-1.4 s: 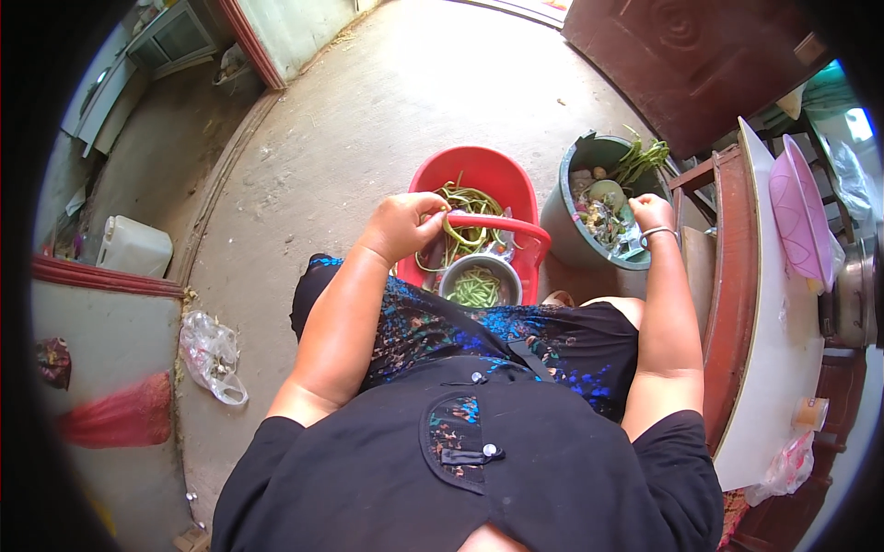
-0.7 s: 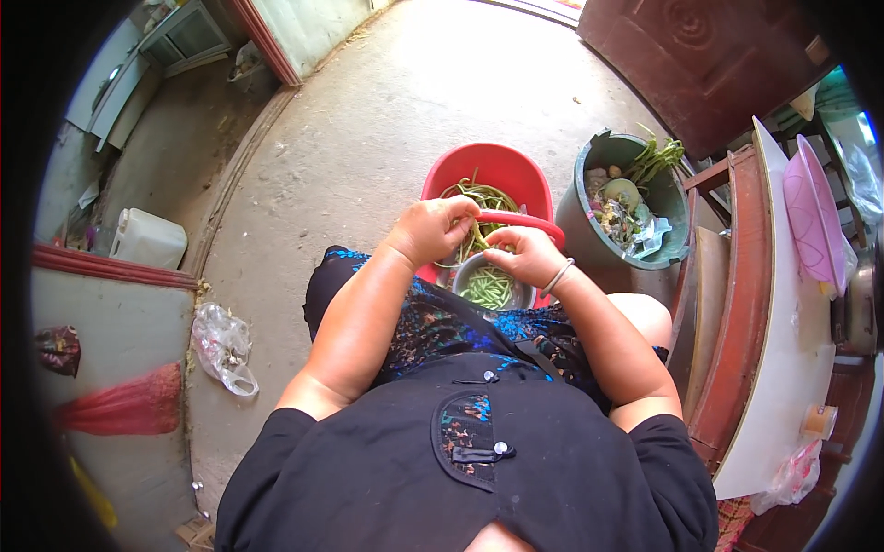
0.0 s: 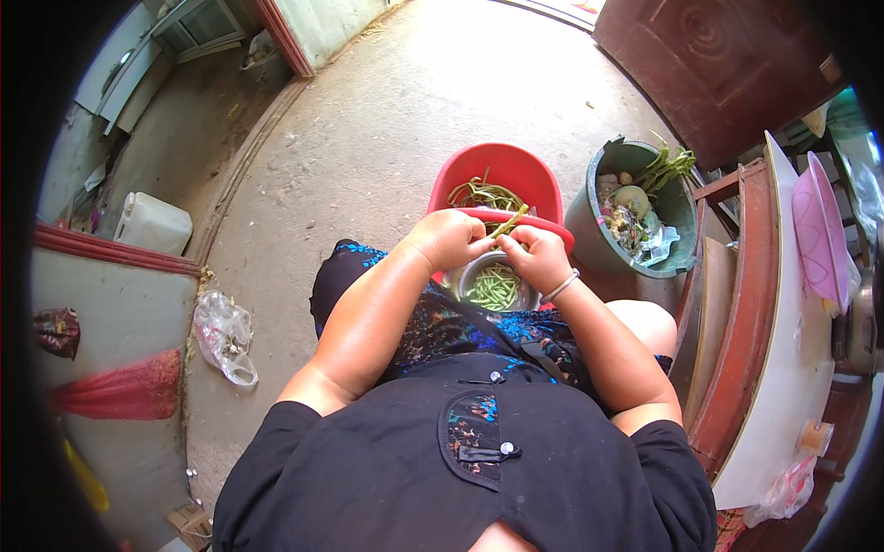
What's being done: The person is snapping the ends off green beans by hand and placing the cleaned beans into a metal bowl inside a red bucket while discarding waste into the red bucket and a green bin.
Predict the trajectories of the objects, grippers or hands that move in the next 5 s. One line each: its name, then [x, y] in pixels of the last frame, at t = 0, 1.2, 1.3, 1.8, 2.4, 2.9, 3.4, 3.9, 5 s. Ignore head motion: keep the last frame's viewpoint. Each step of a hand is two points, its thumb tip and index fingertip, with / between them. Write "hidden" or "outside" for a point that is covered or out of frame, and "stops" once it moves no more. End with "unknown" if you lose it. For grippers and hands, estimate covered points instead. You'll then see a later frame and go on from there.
long green bean: [506, 226] [484, 227] [483, 228] [497, 238] [494, 248] [498, 241] [492, 250] [490, 250] [477, 220]
left hand: [493, 245]/[477, 245] [481, 236]/[473, 241] [479, 234]/[471, 241] [491, 244]/[484, 246] [490, 257]/[484, 250] [479, 255]/[477, 249] [481, 254]/[479, 248] [481, 254]/[479, 249] [473, 201]/[477, 193]
right hand: [501, 242]/[505, 243] [576, 203]/[574, 205] [554, 220]/[553, 223] [499, 240]/[496, 239] [496, 242]/[494, 239] [511, 238]/[508, 231] [505, 247]/[504, 246] [502, 249]/[504, 249] [605, 204]/[608, 192]

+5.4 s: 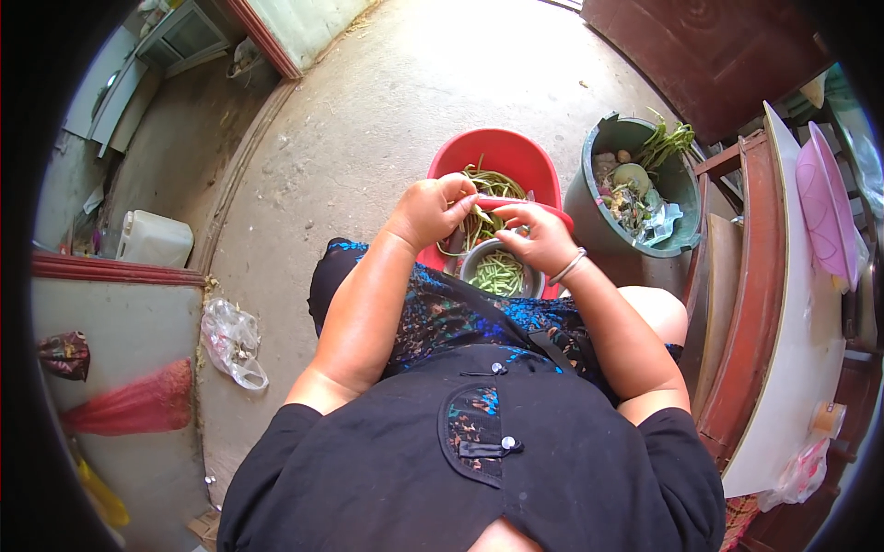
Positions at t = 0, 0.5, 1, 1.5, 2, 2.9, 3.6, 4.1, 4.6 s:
long green bean: [481, 215] [488, 220] [493, 229] [478, 208] [505, 235] [487, 233] [494, 240] [488, 231] [507, 250]
left hand: [475, 200]/[472, 194] [476, 214]/[473, 210] [486, 239]/[482, 234] [481, 205]/[479, 202] [492, 245]/[509, 227] [476, 224]/[469, 218] [484, 252]/[471, 249] [478, 233]/[470, 229] [496, 260]/[488, 255]
right hand: [499, 235]/[498, 217] [501, 223]/[502, 220] [498, 233]/[502, 234] [544, 223]/[544, 227] [600, 195]/[602, 182] [503, 235]/[486, 240] [507, 247]/[495, 238] [506, 238]/[497, 238] [514, 222]/[505, 227]

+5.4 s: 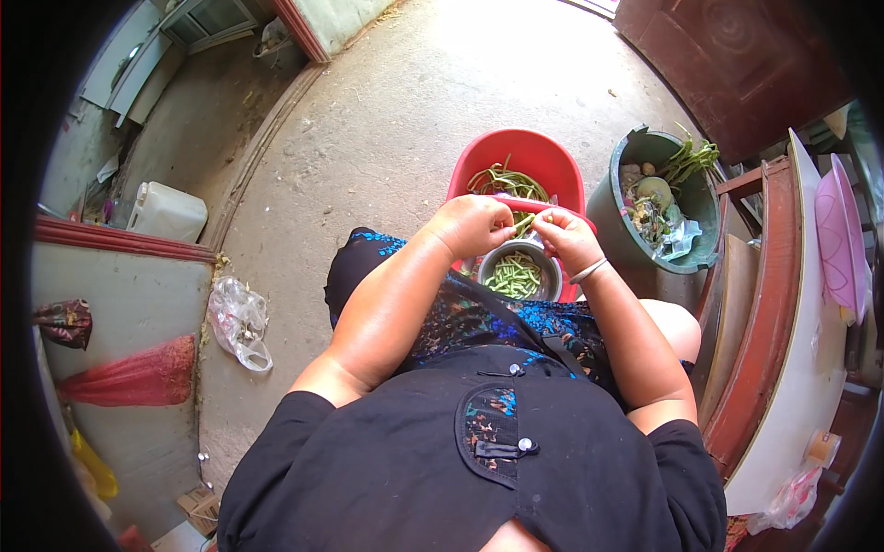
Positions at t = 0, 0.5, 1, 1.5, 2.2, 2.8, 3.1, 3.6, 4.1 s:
long green bean: [521, 225] [522, 224] [523, 211] [520, 210] [525, 222] [505, 214] [505, 212] [513, 220] [526, 237]
left hand: [512, 233]/[505, 229] [511, 234]/[505, 229] [507, 221]/[511, 212] [509, 220]/[524, 201] [514, 229]/[538, 195] [508, 215]/[530, 182] [503, 216]/[527, 184] [511, 221]/[531, 193] [527, 231]/[549, 208]
right hand: [533, 220]/[532, 225] [532, 221]/[530, 224] [580, 187]/[578, 192] [651, 187]/[654, 175] [525, 220]/[518, 215] [510, 252]/[518, 253] [523, 262]/[524, 252] [521, 226]/[519, 228] [514, 233]/[514, 236]

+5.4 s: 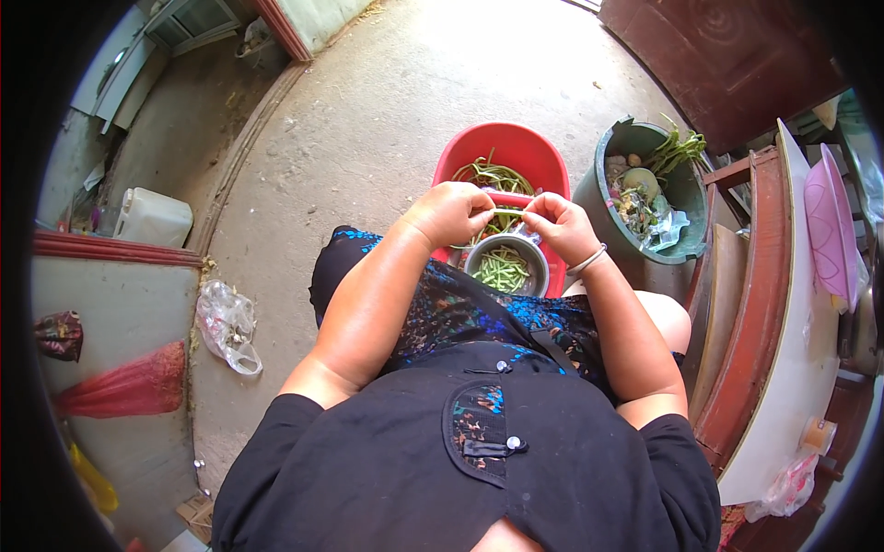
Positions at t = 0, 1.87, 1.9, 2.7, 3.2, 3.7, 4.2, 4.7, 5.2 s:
long green bean: [506, 211] [495, 225] [497, 224] [490, 230] [500, 215] [499, 217] [508, 229] [500, 219] [501, 221]
left hand: [490, 217]/[489, 211] [489, 223]/[483, 221] [489, 223]/[483, 221] [501, 232]/[514, 201] [490, 219]/[483, 213] [495, 218]/[486, 214] [504, 236]/[502, 229] [486, 221]/[482, 214] [495, 230]/[487, 224]
right hand: [523, 217]/[524, 217] [500, 241]/[509, 241] [502, 239]/[510, 240] [504, 231]/[500, 229] [515, 227]/[515, 221] [510, 224]/[512, 227] [525, 214]/[517, 221] [518, 222]/[512, 226] [508, 228]/[510, 229]

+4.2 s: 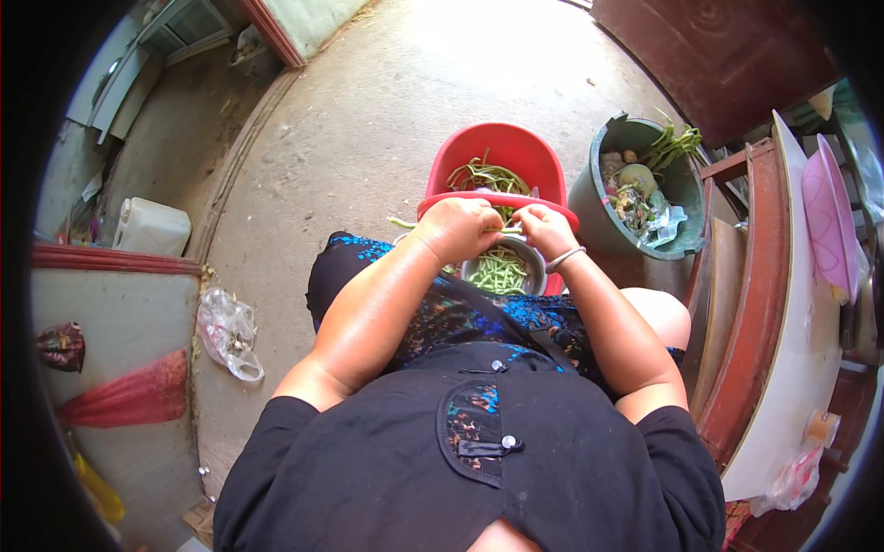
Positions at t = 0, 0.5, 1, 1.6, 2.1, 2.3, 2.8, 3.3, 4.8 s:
left hand: [498, 237]/[496, 229] [480, 223]/[475, 215] [489, 231]/[481, 225] [499, 240]/[493, 231] [485, 225]/[478, 216] [486, 227]/[484, 219] [484, 233]/[474, 228] [484, 239]/[483, 229] [475, 217]/[468, 215]
right hand: [519, 214]/[512, 221] [512, 223]/[506, 227] [502, 229]/[504, 230] [513, 208]/[507, 216] [502, 224]/[499, 228] [497, 228]/[497, 233] [502, 227]/[506, 227] [505, 243]/[498, 227] [499, 234]/[502, 228]

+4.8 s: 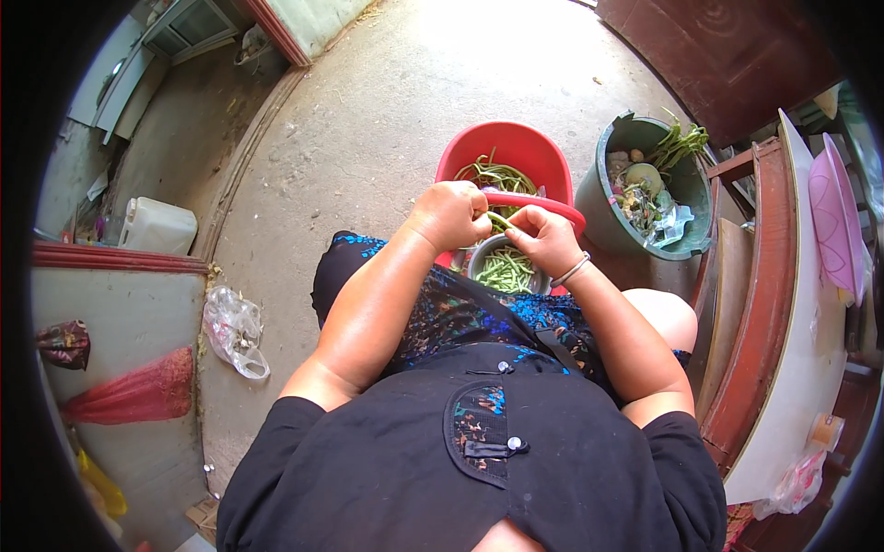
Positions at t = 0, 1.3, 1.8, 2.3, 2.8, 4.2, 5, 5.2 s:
long green bean: [499, 221] [425, 185] hidden hidden hidden hidden hidden hidden
curved green bean: hidden hidden hidden hidden hidden [476, 214] [490, 149] [504, 168]
left hand: [483, 216]/[476, 213] [426, 190]/[421, 175] [450, 199]/[440, 183] [453, 193]/[450, 181] [435, 195]/[429, 186] [484, 193]/[487, 190] [508, 182]/[493, 183] [504, 187]/[494, 185]
right hand: [507, 233]/[510, 227] [531, 269]/[526, 266] [524, 254]/[524, 249] [509, 240]/[511, 235] [474, 257]/[480, 253] [502, 230]/[491, 232] [504, 202]/[499, 190] [483, 228]/[476, 215]

